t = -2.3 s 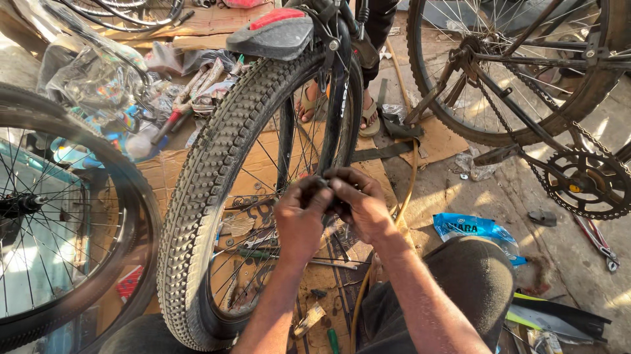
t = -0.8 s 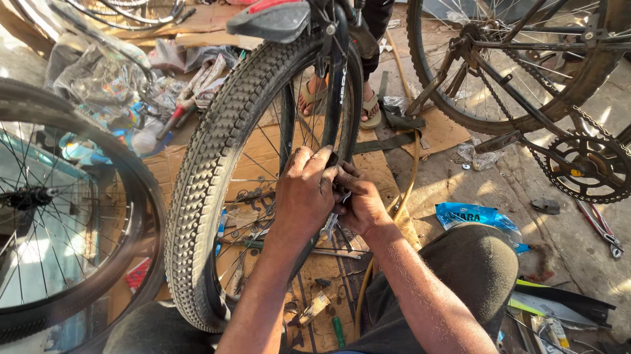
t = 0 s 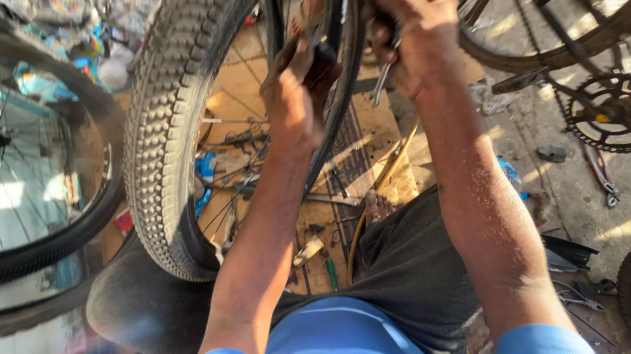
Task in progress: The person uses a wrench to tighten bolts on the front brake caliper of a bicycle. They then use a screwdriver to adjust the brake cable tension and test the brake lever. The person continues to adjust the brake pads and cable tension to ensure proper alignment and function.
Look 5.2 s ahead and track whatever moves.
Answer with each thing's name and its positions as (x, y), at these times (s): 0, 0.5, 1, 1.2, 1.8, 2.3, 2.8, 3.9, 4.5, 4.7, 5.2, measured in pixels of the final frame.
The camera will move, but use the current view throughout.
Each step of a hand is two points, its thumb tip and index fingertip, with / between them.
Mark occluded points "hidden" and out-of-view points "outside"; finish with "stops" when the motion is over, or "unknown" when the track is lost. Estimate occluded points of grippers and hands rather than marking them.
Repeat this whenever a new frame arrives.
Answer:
small silver wrench: (383, 79) hidden hidden hidden hidden hidden (421, 61) (396, 106) hidden hidden hidden
small black brake pad: (320, 57) (316, 32) (310, 4) outside outside outside outside outside stops

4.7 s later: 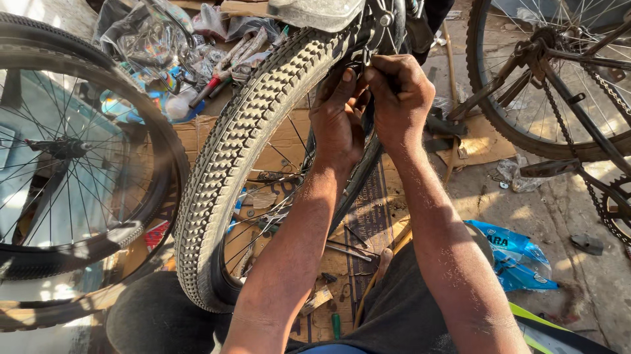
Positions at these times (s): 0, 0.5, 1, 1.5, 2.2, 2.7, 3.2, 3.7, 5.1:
black Hero bicycle with knobby front tire: (298, 93) (298, 93) (298, 93) (298, 93) (298, 93) (301, 98) (304, 101) (309, 105) (302, 107)
small black brake pad: (354, 67) (353, 67) (351, 70) (353, 69) (354, 68) (356, 66) (356, 73) (360, 85) (345, 78)
left hand: (348, 76)/(348, 66) (347, 75)/(346, 64) (345, 78)/(345, 64) (350, 80)/(344, 70) (347, 76)/(347, 65) (350, 76)/(351, 63) (350, 82)/(355, 69) (346, 90)/(371, 79) (345, 85)/(368, 78)
right hand: (371, 69)/(377, 65) (370, 73)/(371, 57) (366, 59)/(378, 71) (381, 88)/(378, 74) (368, 70)/(378, 71) (368, 66)/(379, 70) (371, 67)/(382, 80) (365, 73)/(367, 68) (360, 77)/(366, 68)

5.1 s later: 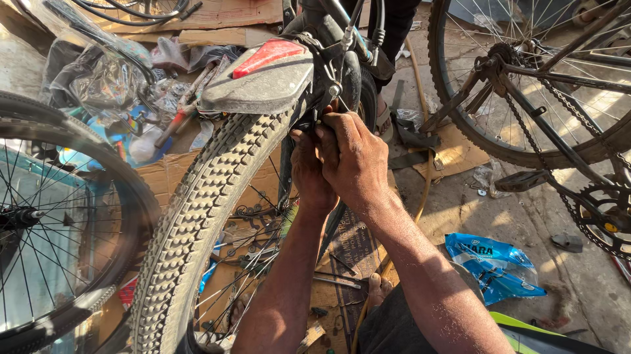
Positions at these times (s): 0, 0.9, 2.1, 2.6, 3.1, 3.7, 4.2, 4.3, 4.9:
small silver wrench: hidden hidden (361, 132) (353, 132) (353, 131) (352, 133) (347, 157) (344, 163) (354, 150)
black Hero bicycle with knobby front tire: (266, 162) (271, 170) (270, 159) (283, 158) (278, 172) (268, 176) stops
small black brake pad: (308, 127) (315, 131) hidden (342, 127) (327, 134) (322, 136) (327, 134) (326, 131) (320, 132)
left hand: (308, 136)/(331, 122) (308, 143)/(325, 121) (316, 132)/(329, 119) (330, 141)/(330, 127) (312, 140)/(333, 160) (315, 142)/(342, 139) (335, 153)/(337, 140) (343, 155)/(340, 144) (319, 133)/(341, 134)
right hand: (321, 129)/(326, 120) (389, 121)/(395, 119) (368, 149)/(366, 130) (364, 146)/(358, 133) (367, 129)/(376, 123) (368, 130)/(378, 127) (358, 193)/(358, 182) (352, 212)/(344, 199) (317, 161)/(331, 137)

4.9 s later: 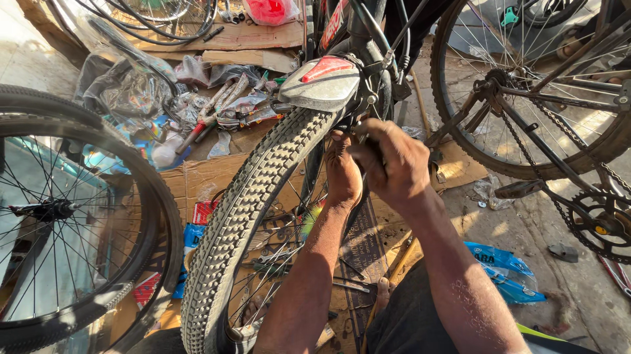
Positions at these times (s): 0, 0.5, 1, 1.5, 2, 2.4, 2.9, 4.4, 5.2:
small silver wrench: (377, 144) (384, 136) (376, 147) (361, 146) (359, 145) (358, 145) (353, 143) hidden (327, 164)
black Hero bicycle with knobby front tire: (299, 162) (299, 162) (302, 165) (296, 165) (292, 164) (292, 164) (292, 164) (298, 175) (291, 174)
left hand: (343, 132)/(362, 134) (342, 140)/(351, 131) (338, 132)/(352, 135) (336, 128)/(343, 127) (335, 128)/(343, 131) (334, 128)/(343, 136) (330, 127)/(335, 126) (348, 137)/(346, 129) (340, 138)/(354, 134)
right hand: (353, 146)/(366, 125) (398, 147)/(403, 141) (392, 159)/(386, 153) (374, 157)/(367, 156) (370, 155)/(363, 156) (369, 154)/(363, 156) (360, 155)/(353, 155) (357, 153)/(357, 153) (330, 165)/(326, 165)

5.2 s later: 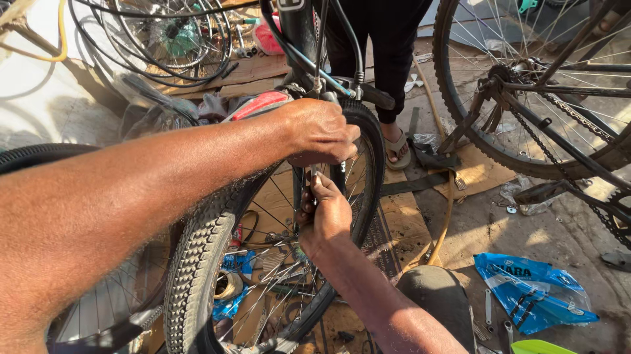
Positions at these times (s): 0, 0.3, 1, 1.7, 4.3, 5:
small silver wrench: (314, 175) (342, 164) (353, 158) (333, 168) hidden hidden
black Hero bicycle with knobby front tire: (278, 187) (283, 183) (288, 181) (288, 190) (294, 213) (257, 176)
left hand: (320, 150)/(334, 144) (337, 143)/(329, 139) (336, 138)/(324, 130) (332, 140)/(324, 132) (294, 127)/(274, 132) (316, 158)/(302, 174)
right hand: (317, 176)/(313, 176) (344, 167)/(339, 164) (355, 157)/(360, 159) (338, 173)/(339, 175) outside (500, 283)/(502, 256)

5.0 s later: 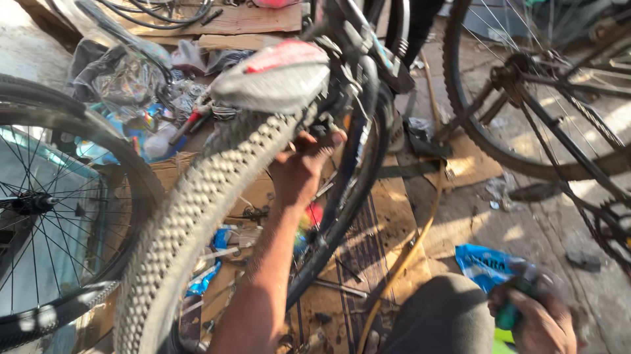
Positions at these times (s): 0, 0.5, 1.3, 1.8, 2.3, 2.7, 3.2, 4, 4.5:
small silver wrench: hidden (431, 199) (409, 200) (422, 174) (444, 178) (401, 196) (438, 183) (459, 238) hidden
long green-handled screwdriver: (513, 307) (408, 180) (399, 176) (404, 152) (434, 196) (385, 203) (419, 197) (443, 240) hidden
black Hero bicycle with knobby front tire: (266, 152) (294, 169) (303, 180) (310, 188) (303, 175) (297, 162) (305, 155) (305, 159) (294, 161)
left hand: (342, 139)/(318, 156) (330, 162)/(334, 157) (336, 167)/(343, 157) (333, 173)/(342, 156) (342, 168)/(357, 158) (344, 157)/(339, 157) (353, 159)/(338, 141) (347, 157)/(352, 140) (355, 160)/(325, 139)
right hand: (510, 292)/(511, 263) (433, 208)/(425, 179) (436, 212)/(412, 169) (429, 163)/(414, 142) (441, 211)/(433, 207) (394, 213)/(380, 208) (436, 204)/(423, 207) (463, 249)/(455, 249) (490, 285)/(492, 276)

